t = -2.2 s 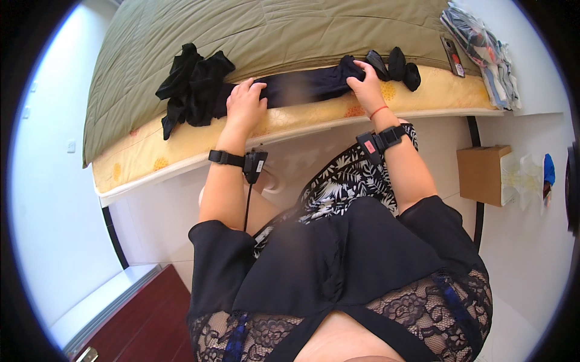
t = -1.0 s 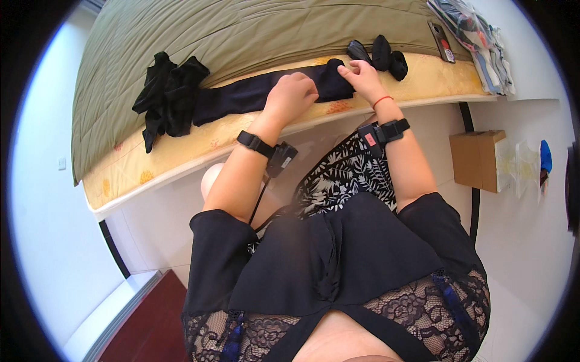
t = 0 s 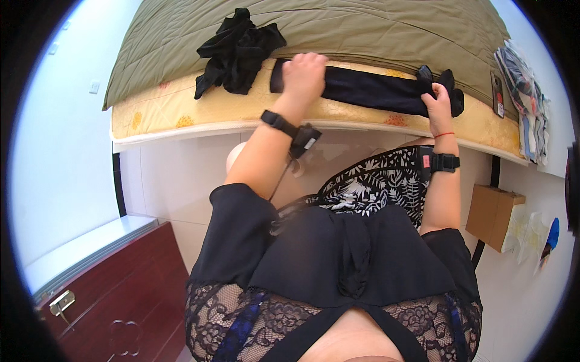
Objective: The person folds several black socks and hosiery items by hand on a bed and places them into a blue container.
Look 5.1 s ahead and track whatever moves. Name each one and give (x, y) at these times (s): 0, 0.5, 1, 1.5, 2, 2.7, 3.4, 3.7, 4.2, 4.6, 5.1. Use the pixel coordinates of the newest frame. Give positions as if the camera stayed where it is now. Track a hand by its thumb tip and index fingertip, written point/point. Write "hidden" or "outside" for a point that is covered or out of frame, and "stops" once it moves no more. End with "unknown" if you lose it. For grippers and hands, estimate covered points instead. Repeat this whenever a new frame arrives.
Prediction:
long dark navy stockings: (352, 88) (356, 86) (354, 78) (356, 75) (355, 74) (357, 75) (360, 72) stops
left hand: (319, 70)/(324, 62) (295, 72)/(288, 56) (307, 101)/(311, 88) (304, 97)/(305, 87) (300, 88)/(307, 83) (303, 102)/(308, 95) (313, 92)/(316, 86) (313, 102)/(322, 91) (318, 100)/(326, 95) stops
right hand: (423, 93)/(427, 86) (424, 91)/(433, 74) (391, 66)/(397, 55) (305, 129)/(312, 100) (314, 115)/(318, 106) (327, 104)/(329, 99) (325, 106)/(329, 98) (330, 104)/(330, 98) (330, 110)/(335, 104) (328, 113)/(337, 106) (337, 106)/(342, 99)

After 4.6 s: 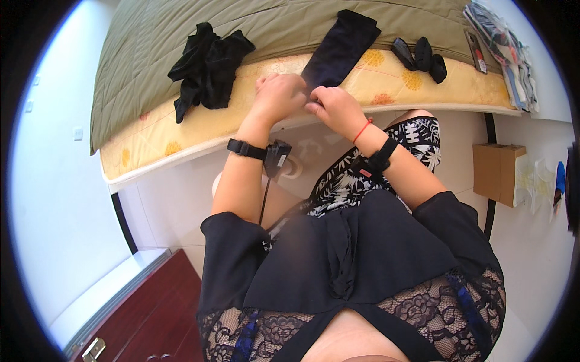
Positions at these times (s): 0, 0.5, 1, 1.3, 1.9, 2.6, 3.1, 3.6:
long dark navy stockings: (336, 55) (334, 56) (338, 54) (334, 56) (335, 59) (327, 67) (327, 69) (327, 79)
left hand: (299, 95)/(299, 90) (299, 97)/(302, 89) (309, 96)/(312, 86) (303, 97)/(307, 87) (307, 93)/(313, 83) (310, 97)/(316, 87) (318, 93)/(318, 84) (319, 101)/(325, 93)
right hand: (310, 109)/(317, 99) (317, 100)/(321, 91) (319, 97)/(324, 88) (320, 103)/(325, 91) (326, 99)/(333, 88) (324, 103)/(332, 91) (329, 93)/(336, 84) (341, 64)/(346, 55)

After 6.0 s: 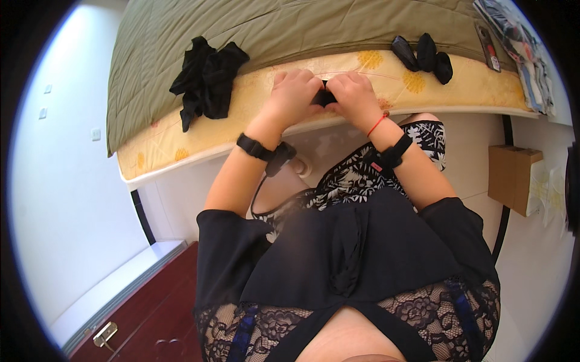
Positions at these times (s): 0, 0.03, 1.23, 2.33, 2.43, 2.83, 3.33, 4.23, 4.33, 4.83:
long dark navy stockings: (324, 94) (324, 95) (309, 85) (303, 91) (313, 94) (319, 84) (321, 89) (423, 48) (421, 46) (415, 48)
left hand: (317, 104)/(317, 87) (317, 105)/(319, 87) (293, 89)/(285, 73) (300, 100)/(308, 84) (308, 102)/(313, 82) (294, 97)/(290, 84) (318, 100)/(312, 75) (230, 169)/(230, 149) (222, 141)/(221, 122) (212, 71)/(208, 64)
right hand: (329, 105)/(332, 88) (329, 105)/(331, 88) (329, 92)/(330, 74) (325, 94)/(329, 87) (321, 93)/(320, 81) (326, 90)/(323, 70) (327, 95)/(322, 72) (419, 59)/(427, 39) (418, 60)/(420, 40) (407, 64)/(409, 46)

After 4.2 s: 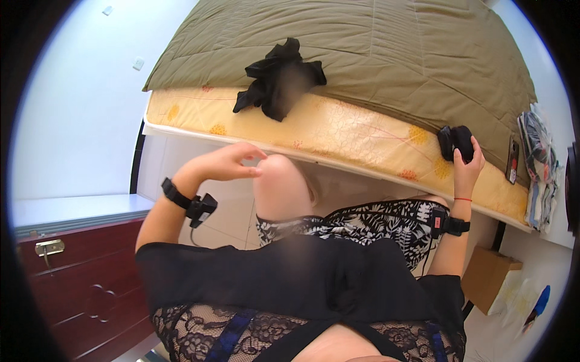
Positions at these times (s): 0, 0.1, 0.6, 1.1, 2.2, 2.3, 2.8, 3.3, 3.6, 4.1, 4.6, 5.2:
pair of black gloves: hidden hidden (295, 75) (365, 136) (377, 138) (384, 134) (381, 136) (384, 136) (388, 140) (387, 140) (385, 141) (383, 143)
left hand: (264, 167)/(271, 150) (271, 139)/(276, 122) (290, 74)/(288, 65) (355, 114)/(365, 110) (364, 152)/(379, 143) (353, 140)/(366, 133) (380, 154)/(383, 144) (382, 149)/(380, 147) (382, 144)/(380, 143) (382, 148)/(387, 146) (381, 158)/(393, 150) (379, 144)/(383, 136)
right hand: (455, 150)/(469, 137) (453, 151)/(463, 135) (444, 151)/(453, 137) (369, 147)/(387, 113) (391, 142)/(396, 127) (398, 143)/(401, 128) (400, 146)/(404, 140) (392, 155)/(400, 149) (412, 164)/(413, 159) (409, 157)/(409, 165) (404, 155)/(411, 152) (390, 146)/(393, 143)

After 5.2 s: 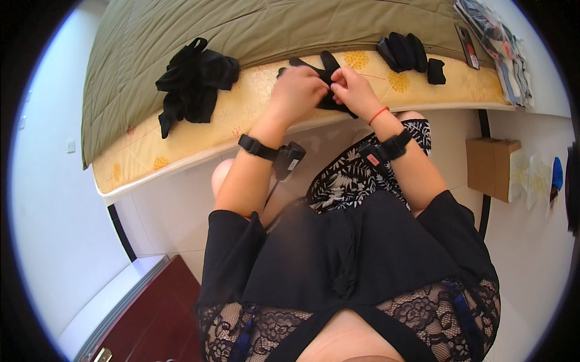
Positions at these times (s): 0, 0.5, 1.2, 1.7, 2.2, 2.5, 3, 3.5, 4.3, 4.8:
pair of black gloves: (324, 85) (315, 89) (327, 93) (322, 91) (313, 87) (313, 87) (316, 87) (311, 101) stops
left hand: (320, 89)/(321, 79) (282, 77)/(291, 58) (322, 77)/(324, 69) (316, 103)/(312, 87) (297, 93)/(293, 88) (304, 84)/(280, 74) (309, 82)/(298, 65) (295, 80)/(300, 72) (295, 93)/(286, 84) (295, 97)/(294, 90)
right hand: (333, 85)/(335, 81) (332, 85)/(336, 66) (336, 94)/(342, 77) (333, 91)/(324, 79) (318, 103)/(320, 88) (321, 98)/(321, 89) (321, 97)/(318, 82) (305, 82)/(301, 86) (307, 81)/(308, 77) (317, 84)/(309, 74)

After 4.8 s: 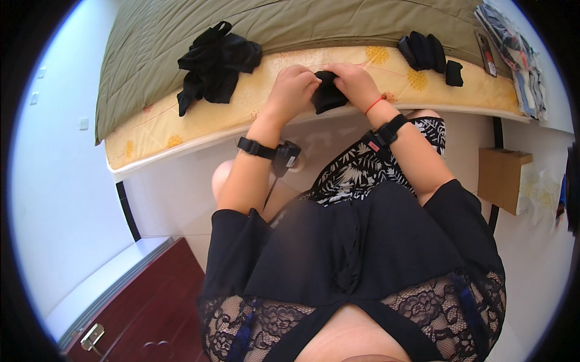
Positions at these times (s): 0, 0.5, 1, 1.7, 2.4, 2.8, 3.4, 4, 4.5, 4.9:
pair of black gloves: (327, 91) (330, 91) (327, 91) (314, 87) (319, 69) (321, 89) (331, 99) (340, 89) (333, 90) (319, 90)
left hand: (314, 85)/(314, 79) (321, 89)/(322, 78) (317, 101)/(316, 84) (312, 88)/(296, 68) (302, 67)/(314, 62) (305, 72)/(320, 67) (316, 76)/(328, 83) (338, 92)/(332, 74) (333, 89)/(326, 77) (317, 78)/(314, 73)
right hand: (336, 75)/(329, 65) (331, 84)/(330, 69) (326, 91)/(321, 75) (327, 92)/(322, 71) (335, 82)/(329, 60) (339, 97)/(327, 87) (347, 97)/(335, 92) (350, 80)/(343, 79) (340, 89)/(337, 74) (351, 79)/(342, 74)

